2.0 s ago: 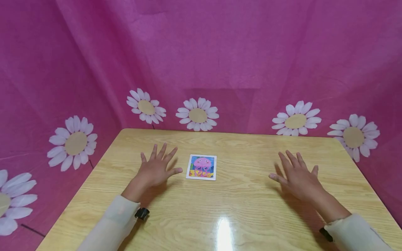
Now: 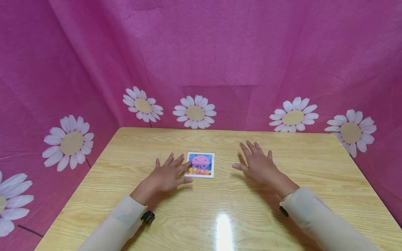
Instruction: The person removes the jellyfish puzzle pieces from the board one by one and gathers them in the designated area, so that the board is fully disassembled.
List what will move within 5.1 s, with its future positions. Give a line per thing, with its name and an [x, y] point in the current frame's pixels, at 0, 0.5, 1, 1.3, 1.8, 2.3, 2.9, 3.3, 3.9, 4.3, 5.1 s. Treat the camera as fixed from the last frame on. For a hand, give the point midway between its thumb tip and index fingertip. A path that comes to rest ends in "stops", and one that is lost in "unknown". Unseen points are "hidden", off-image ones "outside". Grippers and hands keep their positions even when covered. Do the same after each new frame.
right hand: [238, 153] [228, 152] [221, 155] [217, 156] [210, 156] [206, 156] [201, 154] [198, 154] stops

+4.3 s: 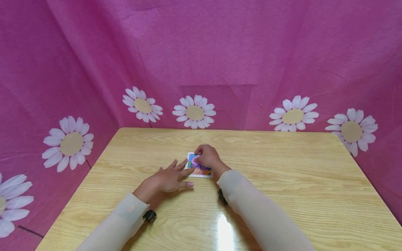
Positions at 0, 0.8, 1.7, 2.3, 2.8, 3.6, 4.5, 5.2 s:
blue and pink corner puzzle piece: [193, 158] [193, 158] [193, 157] [193, 157] [193, 156] [193, 155] [199, 151] [207, 151]
right hand: [197, 156] [198, 156] [199, 155] [198, 154] [198, 152] [197, 152] [204, 148] [212, 149]

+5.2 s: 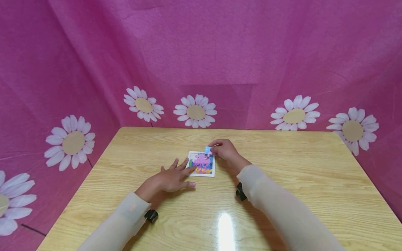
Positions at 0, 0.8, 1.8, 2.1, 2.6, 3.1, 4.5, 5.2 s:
blue and pink corner puzzle piece: [209, 151] [219, 153] [221, 155] [221, 155] [221, 155] [221, 155] hidden hidden
right hand: [213, 148] [222, 149] [224, 151] [225, 151] [225, 151] [225, 150] [208, 154] [207, 155]

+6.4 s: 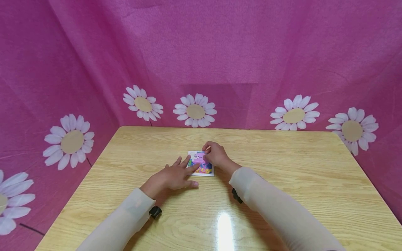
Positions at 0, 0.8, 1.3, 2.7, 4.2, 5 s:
pink jellyfish face puzzle piece: [200, 155] [200, 155] [201, 154] [217, 152] [233, 154] [233, 155]
right hand: [207, 153] [206, 153] [207, 152] [223, 149] [237, 151] [237, 151]

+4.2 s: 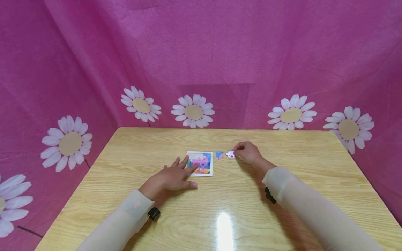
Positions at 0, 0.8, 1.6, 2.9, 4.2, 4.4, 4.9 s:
right hand: [235, 151] [235, 151] [234, 148] [214, 153] [207, 159] stops

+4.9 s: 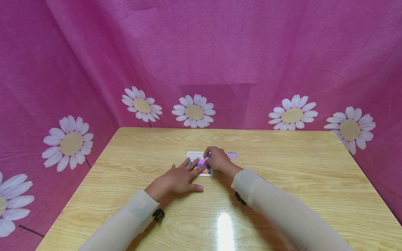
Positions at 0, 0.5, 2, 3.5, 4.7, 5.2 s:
blue corner puzzle piece with pink tab: hidden [207, 156] [207, 154] [229, 152] [245, 155] [245, 155]
right hand: [207, 159] [207, 159] [209, 152] [230, 150] [244, 152] [245, 153]

